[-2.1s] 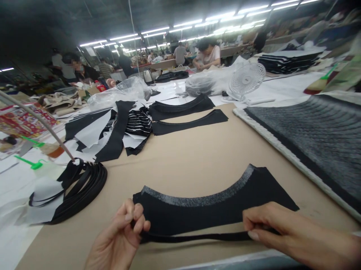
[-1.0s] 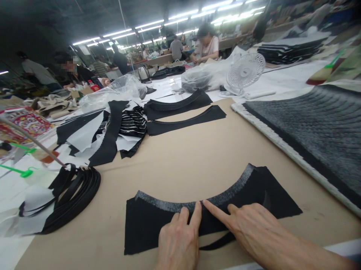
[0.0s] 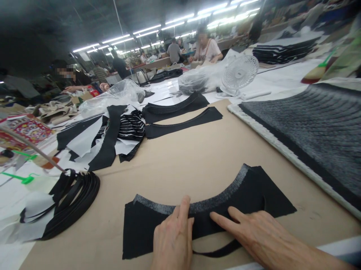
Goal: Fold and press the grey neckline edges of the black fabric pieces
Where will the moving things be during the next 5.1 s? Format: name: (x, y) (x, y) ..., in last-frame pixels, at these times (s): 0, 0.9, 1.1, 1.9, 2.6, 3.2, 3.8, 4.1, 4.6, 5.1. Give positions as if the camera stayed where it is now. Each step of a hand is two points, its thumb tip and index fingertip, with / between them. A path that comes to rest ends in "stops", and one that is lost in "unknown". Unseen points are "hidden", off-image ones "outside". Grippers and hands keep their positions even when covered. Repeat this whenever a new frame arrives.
narrow black fabric strip: (222, 252) (209, 234) (210, 240) (203, 214) (202, 209) (202, 209) (202, 208) (202, 208) (201, 208) (206, 207)
left hand: (185, 219)/(187, 198) (184, 239)/(188, 251) (185, 252)/(198, 246) (191, 212)/(192, 219) (189, 209)/(190, 215) (191, 209)/(191, 216) (191, 208)/(190, 215) (191, 207)/(190, 214) (190, 208)/(186, 204) (199, 224)/(213, 211)
right hand: (249, 229)/(212, 215) (236, 225)/(248, 237) (235, 228)/(244, 237) (216, 201)/(221, 211) (214, 199)/(219, 209) (215, 199)/(219, 208) (215, 198)/(219, 206) (215, 199)/(218, 206) (216, 201)/(215, 203) unknown

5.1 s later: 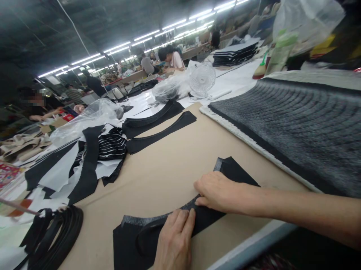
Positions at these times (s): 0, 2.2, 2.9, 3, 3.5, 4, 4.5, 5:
narrow black fabric strip: (191, 208) (204, 196) (192, 207) (191, 208) (188, 211) (188, 210) stops

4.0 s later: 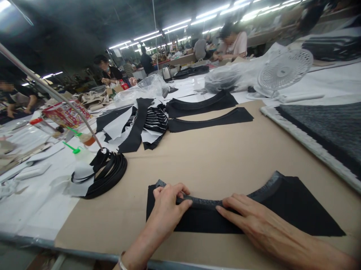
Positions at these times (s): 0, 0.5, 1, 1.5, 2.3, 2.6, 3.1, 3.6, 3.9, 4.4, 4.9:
left hand: (188, 200)/(190, 197) (183, 200)/(185, 196) (184, 201)/(185, 195) (171, 191)/(175, 186) (167, 189)/(169, 184) (166, 188)/(170, 183) (162, 188)/(166, 182) (162, 189)/(164, 183) (164, 189)/(163, 190) (169, 188)/(165, 191) (160, 190)/(162, 191)
right hand: (240, 217)/(217, 217) (242, 218)/(216, 215) (224, 220)/(197, 210) (219, 217)/(194, 209) (219, 218)/(195, 212) (223, 218)/(194, 212) (224, 219)/(195, 211) (208, 210)/(184, 206) (194, 211)/(179, 205) (194, 209)/(181, 208) (190, 210)/(182, 205)

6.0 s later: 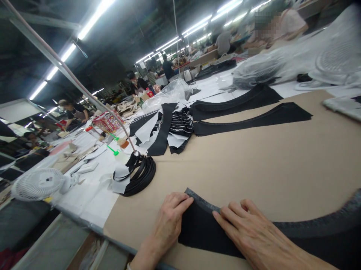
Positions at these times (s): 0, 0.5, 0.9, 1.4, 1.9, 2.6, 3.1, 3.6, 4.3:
black fabric piece with curved grey neckline: (288, 244) (288, 244) (275, 243) (272, 241) (270, 239) (271, 240) stops
narrow black fabric strip: (287, 231) (274, 231) stops
left hand: (183, 206)/(194, 200) (183, 205)/(193, 200) (188, 199)/(196, 188) (190, 195)/(194, 198) (189, 196)/(196, 198) (186, 203)/(196, 200) (176, 196)/(191, 192) (168, 192)/(181, 185) (184, 198)/(195, 192)
right hand: (245, 227)/(216, 218) (230, 224)/(212, 219) (203, 207)/(199, 199) (205, 204)/(201, 202) (206, 204)/(199, 205) (207, 212)/(197, 207) (208, 214)/(198, 207) (209, 214)/(198, 208) (210, 212)/(203, 205)

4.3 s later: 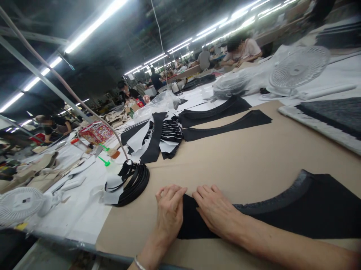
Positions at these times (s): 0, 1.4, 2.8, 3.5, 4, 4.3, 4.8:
black fabric piece with curved grey neckline: (249, 221) (250, 224) (259, 225) (262, 227) (257, 230) (255, 231) (260, 229)
left hand: (178, 197)/(187, 190) (201, 208)/(215, 209) (215, 218)/(228, 209) (224, 225)/(234, 216) (243, 223)/(248, 214) (243, 220)/(249, 217) (247, 224)/(257, 218)
right hand: (202, 207)/(195, 201) (224, 211)/(220, 214) (250, 221)/(247, 216) (257, 221)/(245, 206) (261, 224)/(254, 213) (264, 220)/(254, 213) (268, 217)/(268, 223)

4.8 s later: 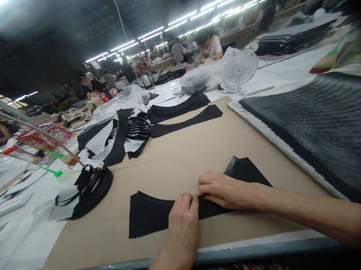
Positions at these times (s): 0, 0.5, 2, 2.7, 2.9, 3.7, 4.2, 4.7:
black fabric piece with curved grey neckline: (199, 208) (200, 211) (203, 213) stops
left hand: (190, 206)/(199, 199) (187, 211)/(194, 196) (207, 202)/(219, 197) (211, 213)/(220, 200) (215, 202)/(222, 190) (225, 215)/(232, 197) (226, 194)/(238, 188) (229, 205)/(237, 188)
right hand: (205, 196)/(205, 201) (213, 199)/(212, 201) (226, 196)/(221, 198) (231, 197)/(228, 197) (232, 200)/(224, 191) (241, 193)/(244, 195) (245, 187)/(241, 187) (250, 187)/(249, 190)

